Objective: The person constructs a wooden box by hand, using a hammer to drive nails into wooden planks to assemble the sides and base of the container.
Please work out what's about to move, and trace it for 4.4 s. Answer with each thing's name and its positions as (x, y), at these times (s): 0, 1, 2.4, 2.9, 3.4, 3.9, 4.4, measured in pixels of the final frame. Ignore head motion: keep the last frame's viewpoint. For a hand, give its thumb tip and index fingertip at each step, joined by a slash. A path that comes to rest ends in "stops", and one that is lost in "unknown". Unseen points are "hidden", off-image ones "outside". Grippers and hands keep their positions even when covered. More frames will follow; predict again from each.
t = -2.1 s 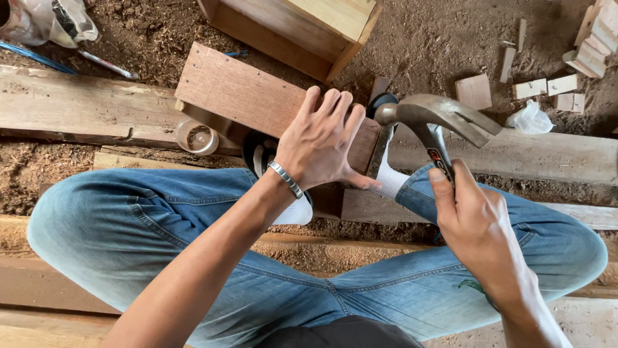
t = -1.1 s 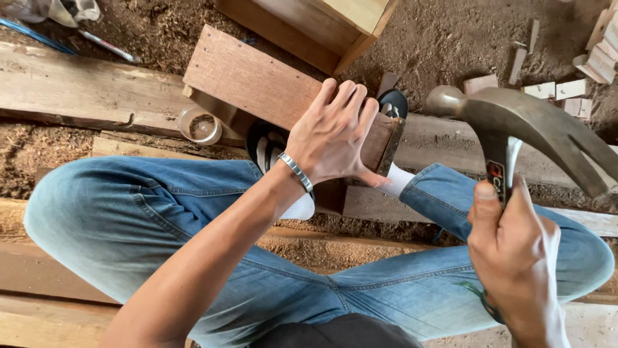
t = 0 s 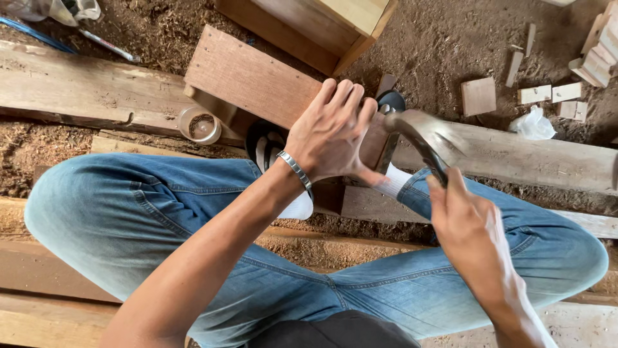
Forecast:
claw hammer with orange and black handle: (439, 172) (446, 164) (453, 166) (497, 194) (440, 165) (456, 205) (385, 243)
reddish-brown wooden box: (286, 102) (287, 103) (287, 103) (285, 100) (285, 102) (290, 105) (298, 107)
left hand: (383, 189)/(351, 112) (383, 188)/(351, 108) (386, 181)/(350, 112) (386, 180)/(355, 103) (386, 175)/(351, 106) (385, 186)/(364, 102) (377, 124)/(379, 108)
right hand: (450, 183)/(458, 178) (450, 179)/(458, 177) (469, 183)/(468, 193) (463, 182)/(469, 181) (440, 175)/(443, 177) (448, 202)/(440, 220) (379, 235)/(375, 247)

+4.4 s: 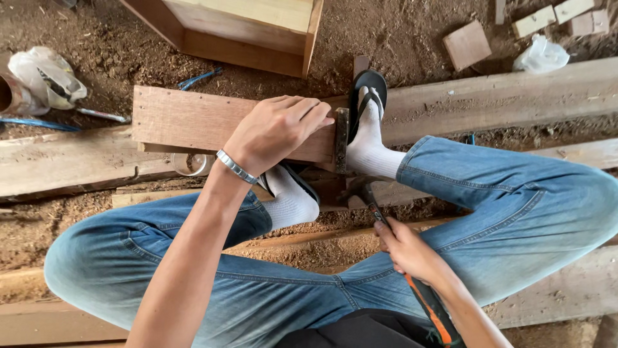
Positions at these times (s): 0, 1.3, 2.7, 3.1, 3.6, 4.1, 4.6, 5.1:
claw hammer with orange and black handle: (388, 232) (409, 183) (489, 109) (424, 147) (418, 152) (458, 139) (436, 150) (393, 153)
left hand: (325, 122)/(322, 106) (292, 157)/(292, 103) (290, 150)/(289, 102) (285, 143)/(289, 105) (289, 144)/(291, 104) (291, 154)/(292, 99) stops
right hand: (380, 225)/(380, 238) (383, 193)/(385, 170) (470, 125)/(457, 158) (423, 134)/(421, 163) (419, 138)/(417, 165) (445, 149)/(443, 168) (409, 160)/(415, 166) (398, 160)/(405, 164)

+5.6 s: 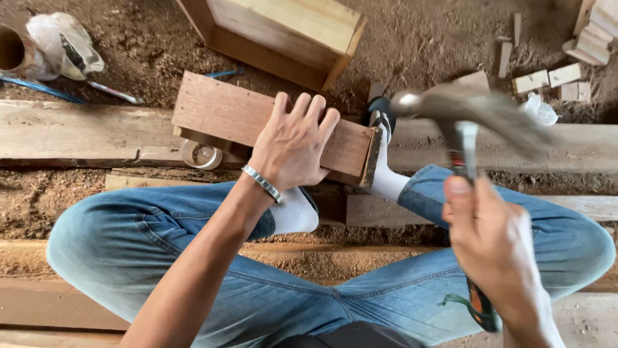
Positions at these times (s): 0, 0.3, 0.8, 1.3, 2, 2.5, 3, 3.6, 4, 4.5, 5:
claw hammer with orange and black handle: (463, 172) (429, 172) (465, 181) (467, 181) (449, 175) (464, 176) (407, 176) (380, 196) (340, 218) (353, 270) (353, 270)
left hand: (317, 167)/(328, 115) (320, 171)/(329, 121) (319, 173)/(329, 120) (319, 171)/(329, 119) (320, 176)/(328, 121) (320, 175)/(329, 121) (317, 171)/(327, 122) (314, 172)/(333, 113) (315, 160)/(336, 105) (311, 147)/(337, 87) (230, 129)/(197, 96)
right hand: (452, 184)/(450, 201) (430, 183)/(434, 196) (450, 194)/(449, 203) (439, 187)/(439, 200) (439, 190)/(440, 205) (441, 185)/(442, 205) (413, 182)/(415, 198) (372, 175)/(366, 182) (332, 192)/(329, 205) (346, 162)/(379, 128) (344, 146)/(371, 117)

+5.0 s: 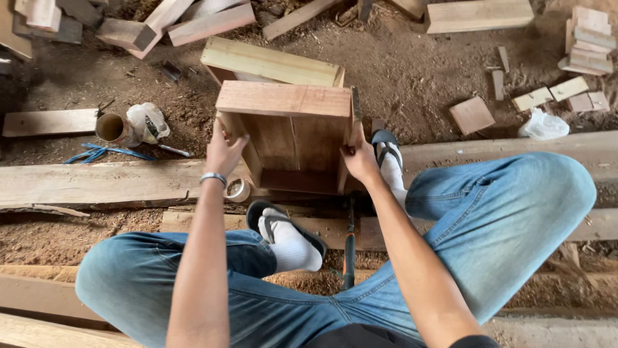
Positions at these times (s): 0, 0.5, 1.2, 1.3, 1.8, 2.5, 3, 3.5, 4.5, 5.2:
reddish-brown wooden box: (290, 137) (302, 139) (312, 124) (308, 126) (301, 158) (275, 128) (273, 113) (287, 147) (300, 194) (302, 170)
left hand: (246, 137)/(227, 121) (247, 133)/(232, 114) (222, 29)/(210, 21) (220, 48)/(211, 41) (211, 116)/(214, 99) (221, 147)/(167, 128) (233, 162)/(171, 163) (184, 147)/(197, 135) (281, 224)/(244, 220) (279, 207)/(271, 151)
right hand: (343, 148)/(360, 121) (359, 146)/(361, 140) (404, 60)/(388, 59) (400, 63)/(380, 63) (373, 85)/(358, 88) (348, 102)/(359, 91) (287, 191)/(271, 173) (328, 200)/(312, 192) (371, 192)/(363, 198) (373, 164)/(366, 167)

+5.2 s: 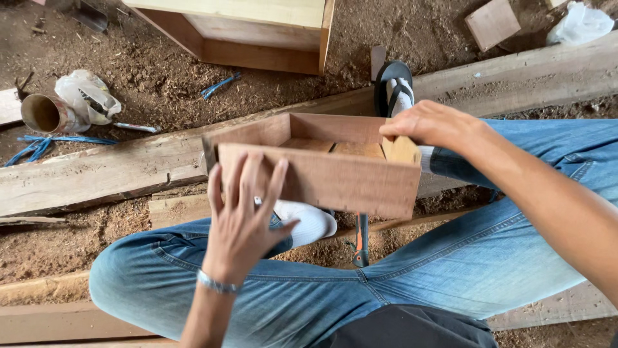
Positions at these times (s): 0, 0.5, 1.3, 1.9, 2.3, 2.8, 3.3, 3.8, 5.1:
reddish-brown wooden box: (317, 164) (319, 129) (312, 137) (309, 139) (309, 143) (314, 155) (338, 154) (333, 148) (271, 84)
left hand: (302, 224)/(279, 162) (260, 128)/(272, 82) (291, 164)/(262, 94) (301, 169)/(264, 100) (307, 179)/(273, 112) (302, 194)/(287, 114) (313, 183)/(316, 124) (313, 172)/(317, 109) (231, 152)/(234, 155)
right hand: (400, 134)/(391, 140) (410, 75)/(405, 64) (309, 150)/(304, 110) (305, 135)/(312, 122) (306, 139)/(318, 130) (308, 154)/(323, 148) (308, 158)/(319, 147) (306, 151)/(332, 147) (312, 132)/(315, 66)

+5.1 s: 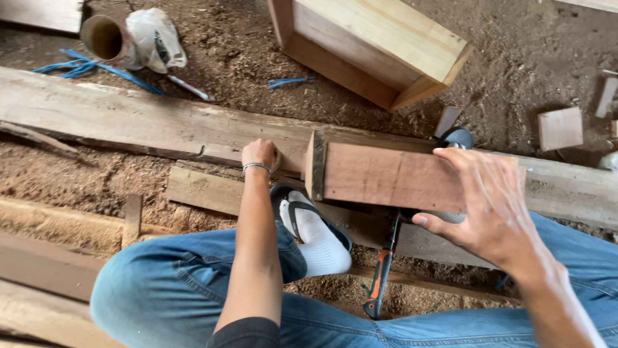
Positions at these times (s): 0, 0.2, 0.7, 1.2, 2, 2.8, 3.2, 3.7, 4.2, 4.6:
reddish-brown wooden box: (410, 177) (416, 183) (425, 201) (438, 241) stops
small metal nail: hidden hidden hidden hidden hidden (401, 214) (429, 257) (420, 211) (410, 202) (408, 202)
left hand: (266, 150)/(267, 153) (268, 153)/(268, 154) (265, 151)/(268, 153) (224, 122)/(219, 135) (393, 211)/(383, 204) (393, 225)/(384, 216) (418, 260)/(414, 253) (414, 219)/(403, 210) (402, 209)/(406, 196) (400, 212)/(400, 200)
right hand: (415, 226)/(442, 151) (406, 226)/(438, 156) (404, 227)/(439, 164) (463, 218)/(452, 171) (466, 246)/(473, 221) (572, 284)/(590, 269) (475, 284)/(498, 268) (422, 222)/(428, 202) (418, 206)/(418, 188) (556, 229)/(543, 228)

